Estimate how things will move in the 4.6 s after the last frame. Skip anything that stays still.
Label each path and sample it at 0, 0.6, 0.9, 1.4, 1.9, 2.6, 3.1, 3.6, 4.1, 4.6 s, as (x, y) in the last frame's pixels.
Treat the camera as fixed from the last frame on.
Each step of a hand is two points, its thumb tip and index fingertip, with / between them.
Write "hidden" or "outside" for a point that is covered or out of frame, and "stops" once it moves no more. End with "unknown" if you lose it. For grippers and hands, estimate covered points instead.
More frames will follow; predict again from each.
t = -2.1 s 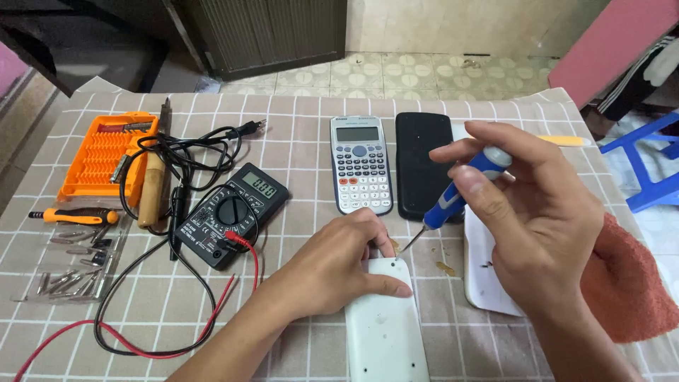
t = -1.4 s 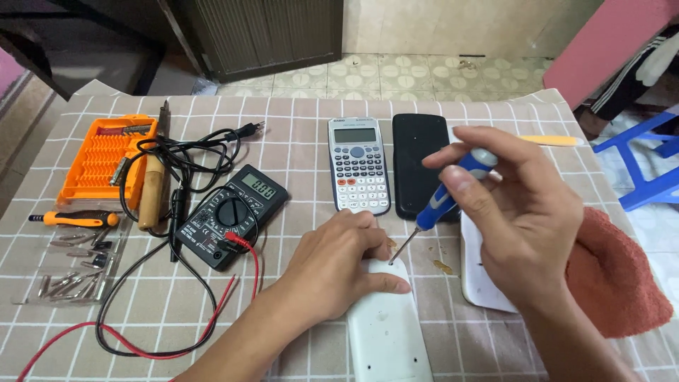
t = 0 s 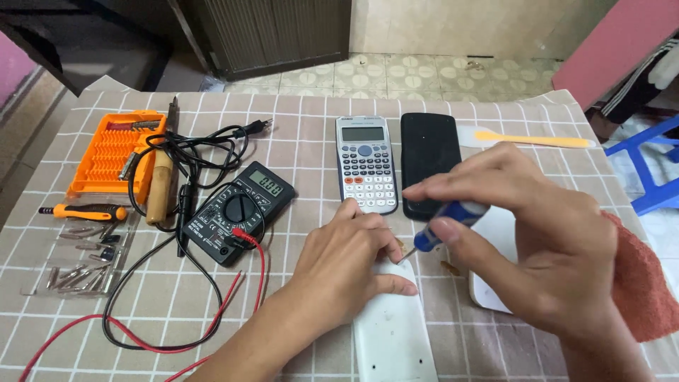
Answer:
blue and grey screwdriver: (442, 228) (453, 230) (468, 215) (469, 221) (465, 223) (460, 229) (457, 237) (453, 237) (439, 223) (434, 215)
right hand: (436, 227)/(436, 188) (464, 224)/(455, 188) (490, 203)/(486, 163) (488, 209)/(487, 175) (484, 213)/(473, 182) (470, 223)/(467, 196) (470, 234)/(466, 210) (466, 235)/(460, 209) (443, 211)/(439, 171) (442, 195)/(453, 161)

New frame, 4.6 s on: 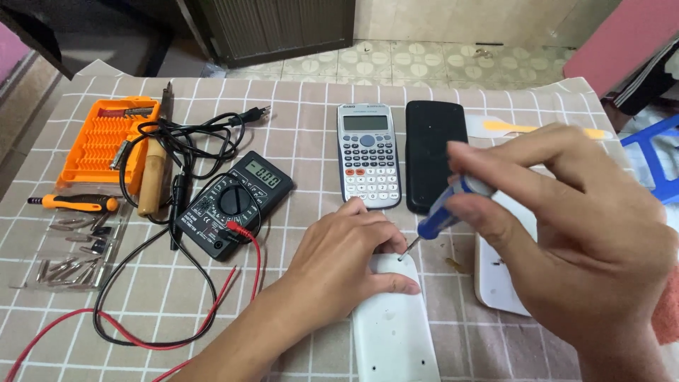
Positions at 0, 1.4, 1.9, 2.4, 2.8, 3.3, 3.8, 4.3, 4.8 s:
blue and grey screwdriver: (441, 212) (446, 205) (448, 211) (448, 214) (448, 209) (460, 215) (432, 215) (439, 205) (446, 203)
right hand: (450, 191)/(464, 152) (473, 186)/(483, 160) (468, 189)/(481, 176) (437, 217)/(466, 179) (440, 208)/(472, 170) (463, 178)/(531, 192) (446, 214)/(454, 173) (455, 191)/(455, 154) (434, 208)/(473, 169)

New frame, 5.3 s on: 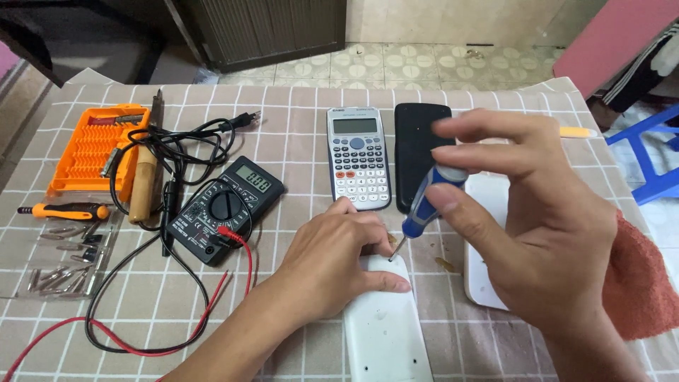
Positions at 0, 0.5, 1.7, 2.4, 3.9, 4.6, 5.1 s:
blue and grey screwdriver: (424, 208) (426, 211) (435, 200) (438, 204) (431, 210) stops
right hand: (435, 187)/(446, 156) (423, 191)/(450, 154) (464, 174)/(462, 145) (457, 167)/(485, 149) (446, 178)/(455, 153) (437, 180)/(460, 149) (450, 170)/(460, 138)

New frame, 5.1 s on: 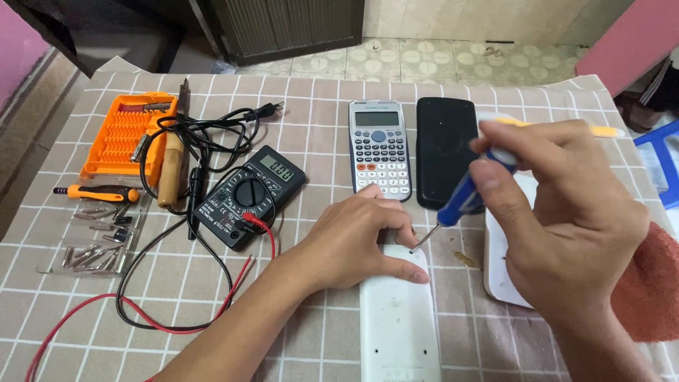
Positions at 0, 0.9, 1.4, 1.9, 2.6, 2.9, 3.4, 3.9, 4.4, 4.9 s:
blue and grey screwdriver: (462, 197) (465, 200) (492, 172) (518, 192) (479, 190) (475, 206) (506, 187) (509, 175) (523, 188) (514, 157)
black calculator with white back: (398, 323) (400, 321) (401, 321) (401, 321) (402, 295) (397, 251) (364, 224) (359, 230) (362, 236) (366, 238)
left hand: (425, 285)/(408, 257) (427, 284)/(408, 255) (420, 220)/(427, 219) (410, 255)/(388, 239) (414, 270)/(400, 218) (413, 232)/(403, 194) (434, 249)/(424, 243) (380, 260)/(420, 247) (434, 334)/(438, 208) (367, 289)/(381, 211)
right hand: (479, 161)/(492, 129) (453, 180)/(482, 148) (467, 157)/(525, 100) (519, 131)/(526, 100) (436, 174)/(437, 147) (421, 220)/(422, 174) (451, 195)/(448, 152) (460, 169)/(458, 136) (492, 136)/(471, 121) (478, 145)/(461, 133)

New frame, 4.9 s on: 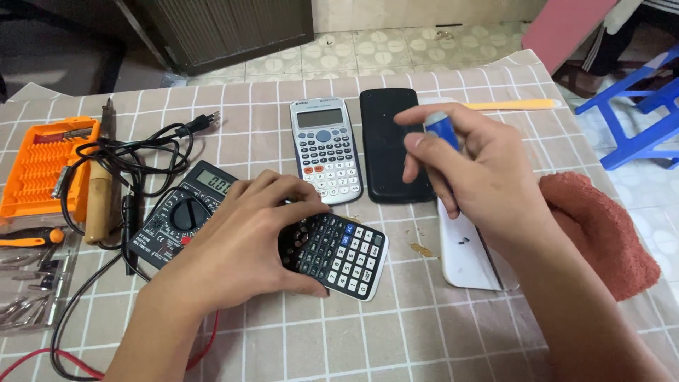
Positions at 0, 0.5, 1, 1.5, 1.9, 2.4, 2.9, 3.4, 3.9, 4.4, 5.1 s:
blue and grey screwdriver: (449, 143) (406, 203) (427, 173) (411, 180) (409, 181) (410, 186) (408, 196) (441, 158) (439, 191) (447, 172) (440, 175)
black calculator with white back: (316, 246) (336, 252) (350, 200) (348, 207) (343, 207) (346, 207) (326, 233) (320, 238) (347, 274) (335, 267) (325, 290)
left hand: (326, 299)/(331, 214) (343, 305)/(347, 222) (337, 217)/(285, 127) (309, 174)/(324, 201) (306, 173)/(325, 194) (319, 177)/(324, 151) (300, 170)/(324, 127) (321, 176)/(322, 161) (351, 209)/(322, 191) (307, 192)/(274, 209) (266, 278)/(213, 278)
right hand: (412, 136)/(395, 125) (358, 222)/(359, 201) (383, 181)/(367, 150) (367, 176)/(396, 206) (370, 184)/(383, 207) (365, 189)/(376, 205) (347, 214)/(359, 199) (395, 156)/(395, 159) (458, 99)/(411, 139) (474, 88)/(430, 129) (473, 95)/(439, 122)

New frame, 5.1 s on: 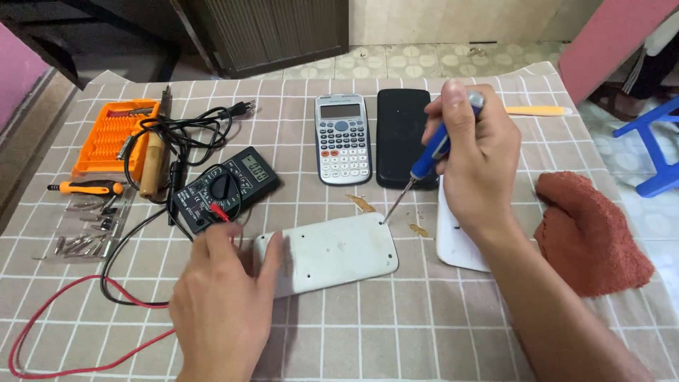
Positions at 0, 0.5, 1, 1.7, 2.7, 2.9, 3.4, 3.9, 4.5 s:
blue and grey screwdriver: (430, 156) (421, 149) (387, 141) (401, 146) (415, 153) (419, 155) (411, 155) stops
left hand: (278, 239)/(235, 235) (394, 248)/(393, 219) (388, 239)/(388, 219) stops
right hand: (456, 86)/(433, 112) (403, 117)/(413, 69) (378, 119)/(385, 75) (420, 124)/(418, 86) (436, 119)/(437, 94) (420, 121)/(444, 96) (416, 124)/(442, 98) (422, 119)/(434, 95) (420, 125)/(441, 104)

